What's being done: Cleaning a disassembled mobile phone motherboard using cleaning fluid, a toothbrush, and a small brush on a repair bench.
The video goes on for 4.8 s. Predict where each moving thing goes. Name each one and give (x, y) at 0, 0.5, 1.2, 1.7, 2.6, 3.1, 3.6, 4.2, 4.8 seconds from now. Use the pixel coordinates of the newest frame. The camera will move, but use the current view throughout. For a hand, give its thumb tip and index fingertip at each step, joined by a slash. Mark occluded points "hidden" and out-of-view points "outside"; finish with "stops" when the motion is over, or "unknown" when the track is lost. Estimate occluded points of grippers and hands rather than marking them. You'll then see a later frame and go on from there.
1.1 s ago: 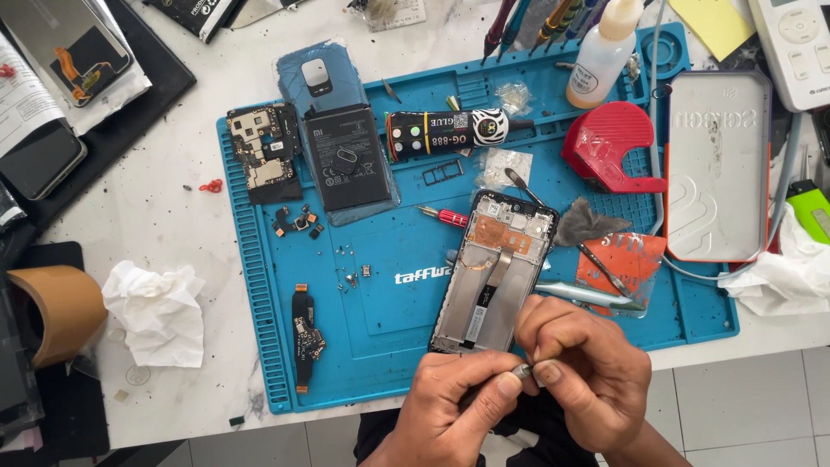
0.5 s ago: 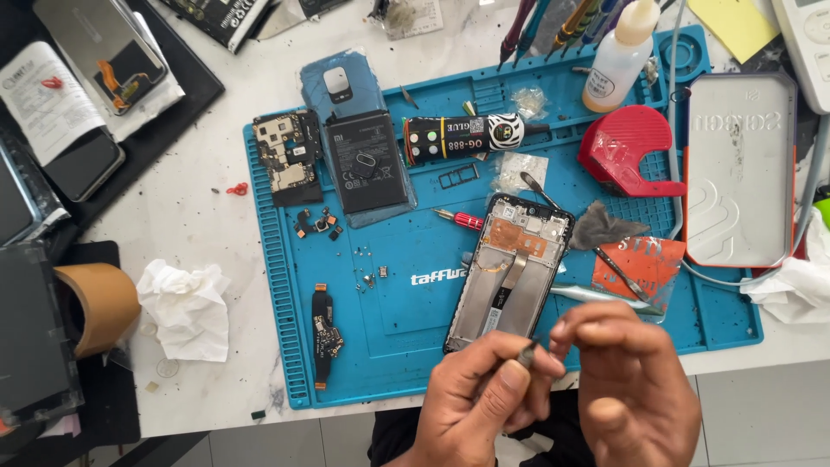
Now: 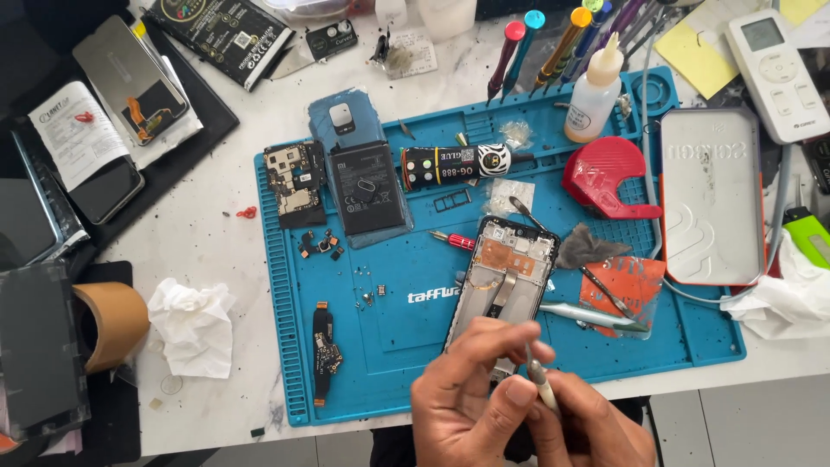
craft knife with white handle: (545, 390) (541, 402) (530, 376) (525, 380) (526, 380) (528, 378) (527, 376) (611, 309) (632, 268)
left hand: (525, 380)/(539, 329) (530, 372)/(551, 385) (515, 351)/(544, 358) (512, 360)/(537, 371) (513, 360)/(536, 366) (517, 358)/(539, 367) (516, 353)/(541, 360) (446, 337)/(444, 307) (479, 324)/(460, 289)
right hand: (531, 395)/(540, 380) (544, 424)/(529, 430) (526, 385)/(539, 386) (528, 396)/(527, 379) (516, 393)/(526, 377) (525, 390)/(531, 380) (528, 389)/(531, 383) (615, 323)/(613, 309) (640, 286)/(645, 268)

